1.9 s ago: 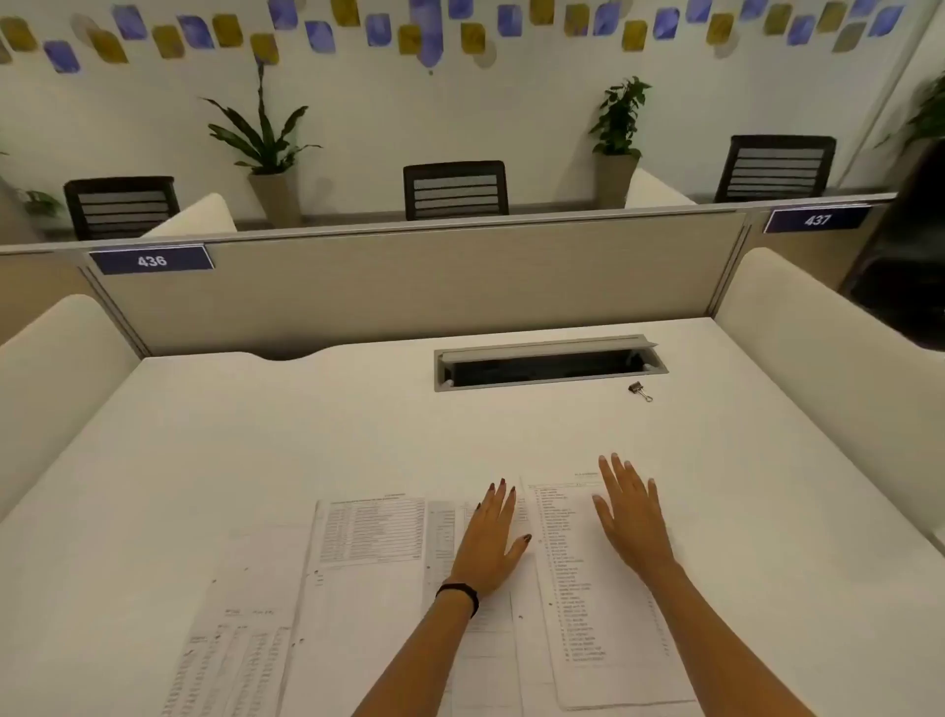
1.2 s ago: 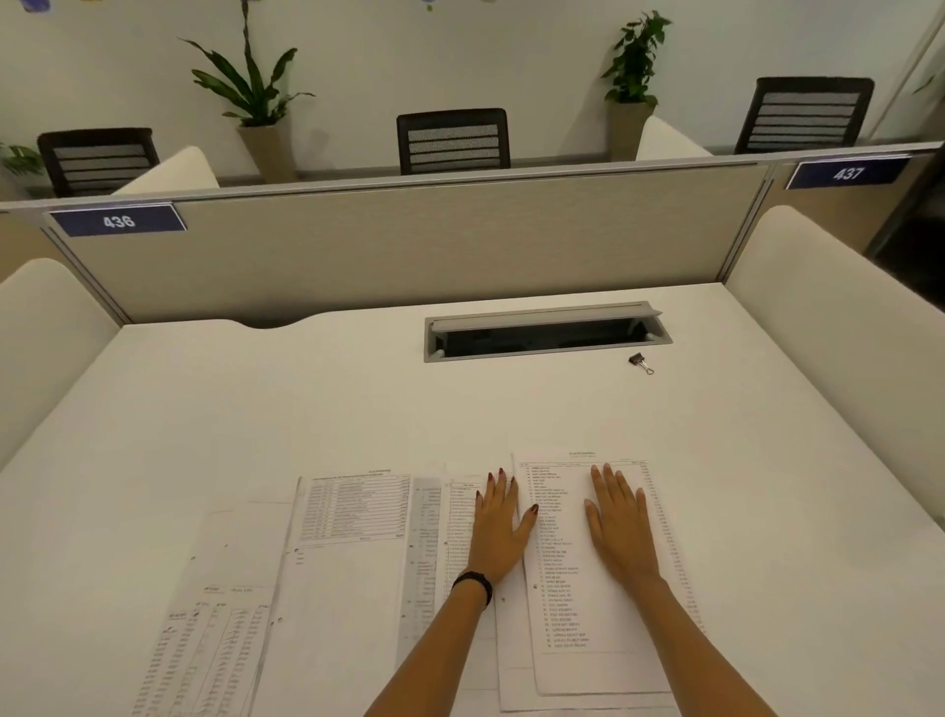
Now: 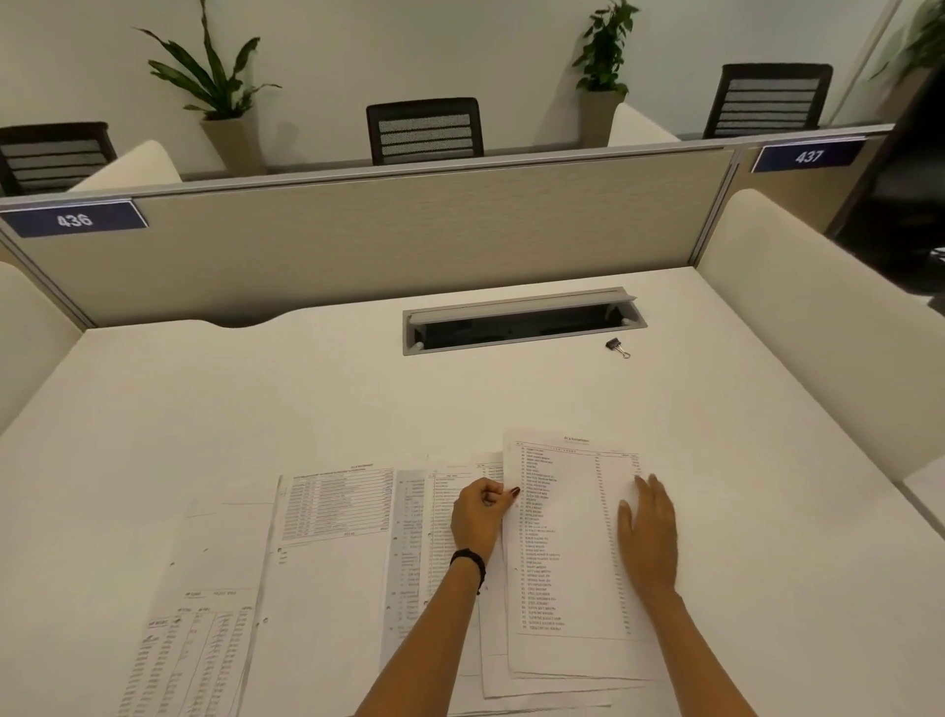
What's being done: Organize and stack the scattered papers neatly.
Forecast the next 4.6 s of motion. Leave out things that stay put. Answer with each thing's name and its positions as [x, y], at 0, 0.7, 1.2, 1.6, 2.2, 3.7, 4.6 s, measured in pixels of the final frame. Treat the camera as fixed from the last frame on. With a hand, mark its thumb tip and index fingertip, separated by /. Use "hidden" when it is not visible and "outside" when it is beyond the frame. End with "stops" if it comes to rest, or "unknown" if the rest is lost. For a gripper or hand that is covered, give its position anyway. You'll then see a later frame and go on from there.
stack of printed list sheets: [579, 553] [563, 554] [560, 556] [558, 571] [561, 552] [564, 487] [549, 563]
left hand: [519, 488]/[506, 500] [515, 491]/[513, 477] [503, 491]/[503, 478] [507, 502]/[505, 498] [515, 471]/[489, 443] [494, 465]/[487, 442] [462, 529]/[462, 497]
right hand: [626, 505]/[640, 480] [611, 508]/[623, 482] [624, 509]/[625, 499] [618, 523]/[621, 509] [631, 505]/[649, 486] [601, 498]/[609, 491] [605, 545]/[611, 531]

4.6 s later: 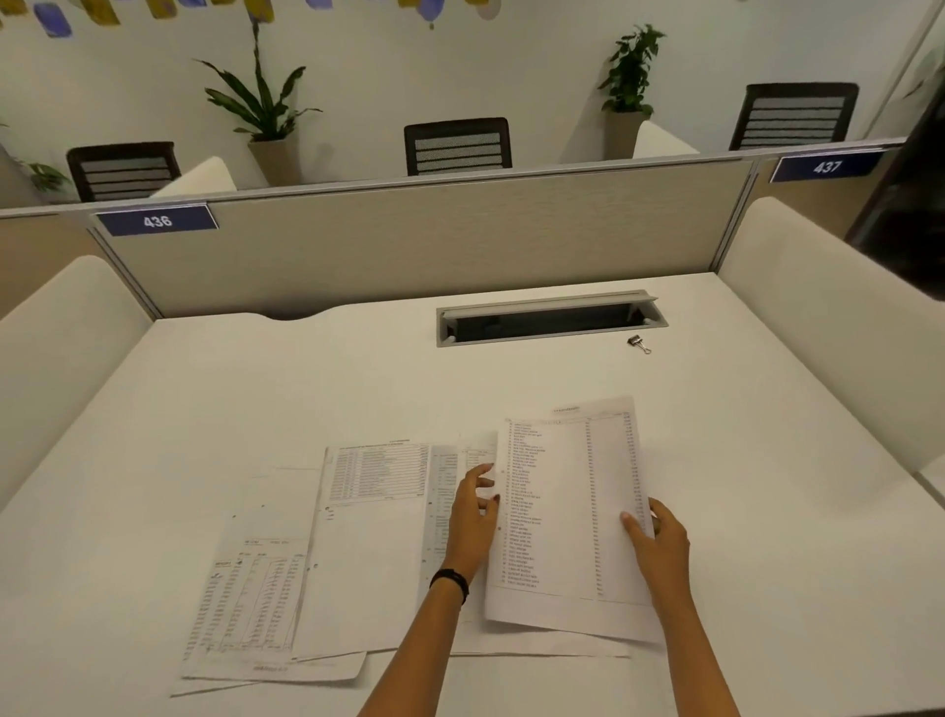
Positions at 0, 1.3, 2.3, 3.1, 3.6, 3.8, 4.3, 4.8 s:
stack of printed list sheets: [571, 520] [533, 539] [537, 542] [525, 541] [514, 537] [520, 499] [533, 439] [536, 424]
left hand: [492, 492]/[492, 464] [463, 510]/[458, 486] [443, 506]/[439, 486] [441, 504]/[432, 484] [460, 490]/[455, 471] [462, 453]/[461, 438] [474, 419]/[458, 394] [478, 435]/[464, 411]
right hand: [623, 511]/[630, 500] [590, 531]/[599, 505] [598, 533]/[608, 504] [583, 528]/[592, 496] [569, 519]/[581, 495] [581, 493]/[597, 462] [588, 448]/[600, 431] [587, 455]/[588, 453]

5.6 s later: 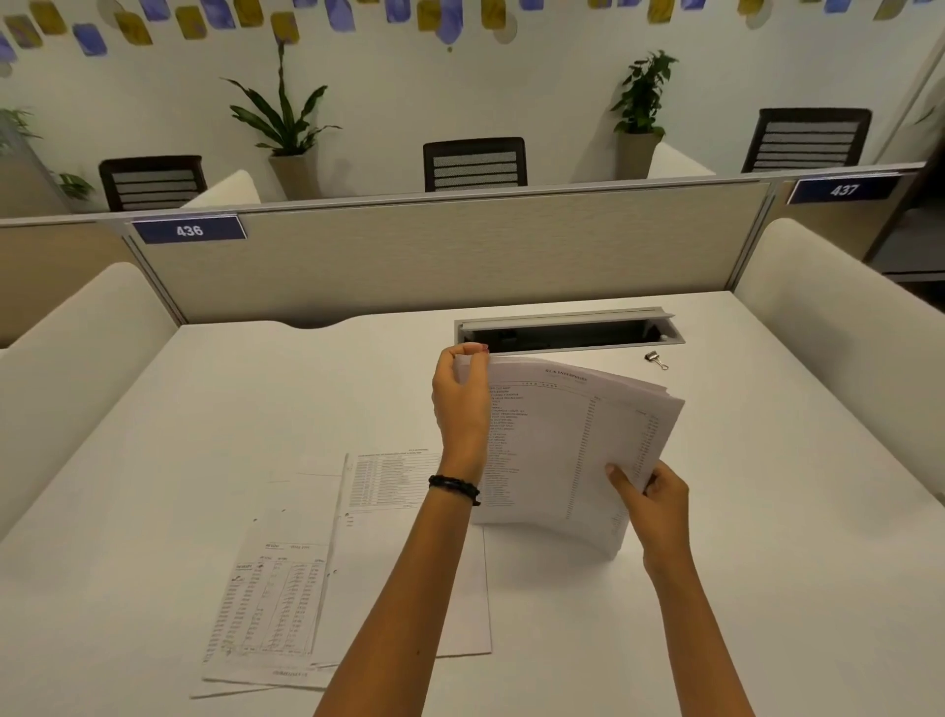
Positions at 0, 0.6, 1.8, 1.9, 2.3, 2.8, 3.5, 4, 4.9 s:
stack of printed list sheets: [561, 451] [565, 457] [564, 466] [564, 466] [546, 489] [503, 511] [480, 548] [476, 549] [428, 557]
sheets with a short printed table: [405, 550] [405, 550] [405, 550] [405, 550] [405, 550] [405, 550] [405, 550] [384, 553] hidden
left hand: [479, 350]/[480, 348] [476, 355]/[478, 354] [511, 436]/[505, 425] [510, 437]/[506, 427] [474, 423]/[475, 421] [434, 439]/[455, 440] [402, 487]/[408, 478] [372, 493]/[355, 475] [380, 486]/[372, 469]
right hand: [608, 464]/[613, 457] [610, 460]/[615, 458] [603, 468]/[614, 452] [604, 468]/[614, 458] [599, 458]/[601, 454] [551, 462]/[569, 436] [526, 493]/[543, 471] [527, 499]/[545, 473] [482, 513]/[495, 479]

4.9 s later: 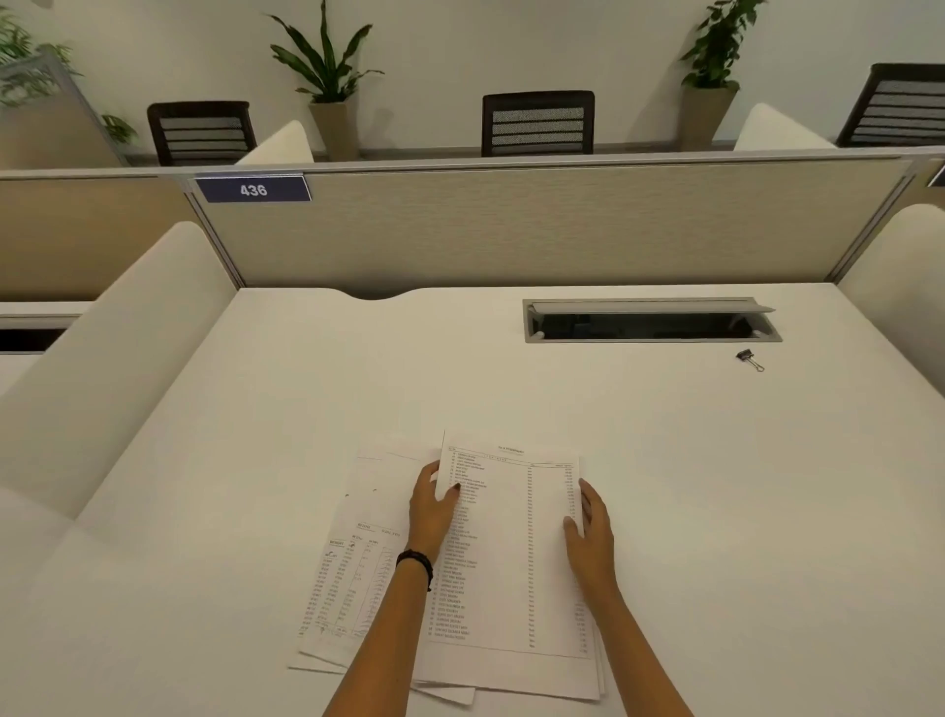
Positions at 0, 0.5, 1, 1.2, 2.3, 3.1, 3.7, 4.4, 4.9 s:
stack of printed list sheets: [511, 562] [524, 502] [553, 445] [563, 431] [565, 443] [566, 446] [544, 530] [541, 560] [501, 558]
sheets with printed number columns: [359, 562] [359, 562] [359, 562] [359, 562] [359, 562] [359, 562] [359, 562] [389, 575] [384, 576]
left hand: [461, 482]/[451, 463] [475, 430]/[466, 414] [495, 404]/[475, 379] [501, 396]/[483, 372] [503, 411]/[492, 393] [494, 433]/[495, 418] [483, 471]/[483, 453] [391, 515]/[357, 508] [406, 508]/[384, 502]
right hand: [568, 520]/[581, 484] [593, 488]/[606, 461] [616, 440]/[620, 421] [628, 431]/[633, 416] [625, 448]/[623, 437] [618, 460]/[616, 456] [605, 500]/[611, 478] [608, 541]/[619, 513] [566, 545]/[582, 508]

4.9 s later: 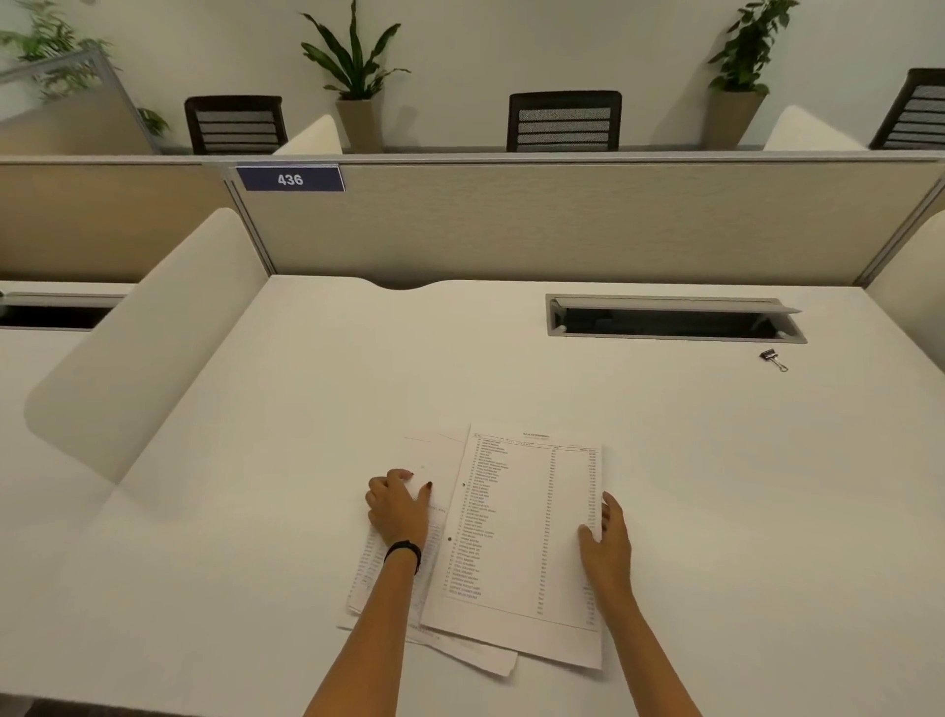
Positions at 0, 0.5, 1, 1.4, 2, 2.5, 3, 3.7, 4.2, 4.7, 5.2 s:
stack of printed list sheets: [521, 538] [503, 533] [496, 533] [500, 518] [541, 432] [552, 419] [560, 422] [564, 424] [562, 427] [558, 417] [568, 429]
sheets with printed number columns: [413, 544] [428, 528] hidden hidden hidden hidden hidden hidden hidden hidden hidden
left hand: [429, 487]/[408, 481] [423, 487]/[411, 473] [442, 487]/[421, 468] [449, 464]/[444, 454] [474, 400]/[470, 390] [496, 399]/[482, 372] [491, 385]/[476, 369] [490, 308]/[483, 311] [521, 379]/[514, 366] [517, 388]/[513, 380] [526, 399]/[520, 386]
right hand: [585, 529]/[602, 495] [559, 531]/[586, 495] [543, 530]/[572, 489] [558, 520]/[578, 483] [600, 449]/[605, 431] [600, 429]/[602, 417] [613, 419]/[620, 408] [612, 426]/[618, 419] [611, 422]/[616, 441] [601, 415]/[606, 422] [604, 422]/[611, 424]

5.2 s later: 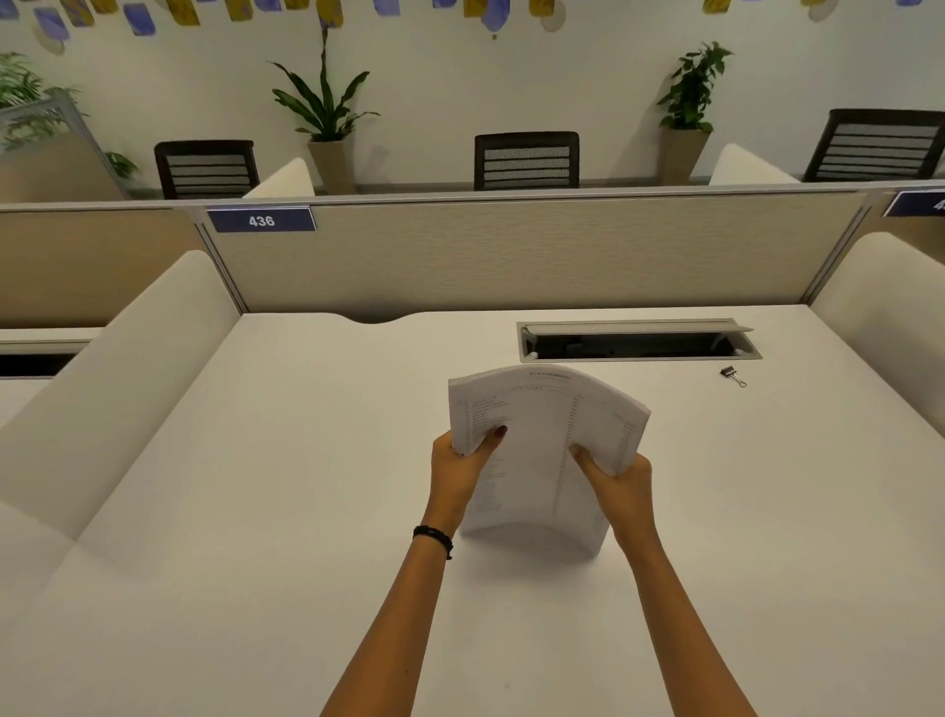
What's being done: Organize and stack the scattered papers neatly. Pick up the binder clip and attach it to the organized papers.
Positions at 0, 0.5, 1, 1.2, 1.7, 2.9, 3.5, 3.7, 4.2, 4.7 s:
stack of printed list sheets: [540, 454] [543, 452] [546, 473] [550, 433] [557, 442] [539, 510] [528, 532] stops
left hand: [499, 426]/[492, 414] [502, 423]/[497, 417] [503, 427]/[498, 426] [503, 411]/[501, 403] [514, 420]/[507, 406] [509, 461]/[501, 456] [481, 484]/[467, 481] [480, 484]/[465, 479] [560, 445]/[551, 416] [645, 467]/[635, 430]
right hand: [574, 445]/[581, 446] [575, 443]/[582, 440] [588, 439]/[590, 433] [592, 424]/[593, 426] [591, 430]/[599, 426] [564, 471]/[570, 464] [560, 488]/[569, 479] [571, 483]/[580, 473] [669, 481]/[664, 461] [738, 452]/[734, 434]

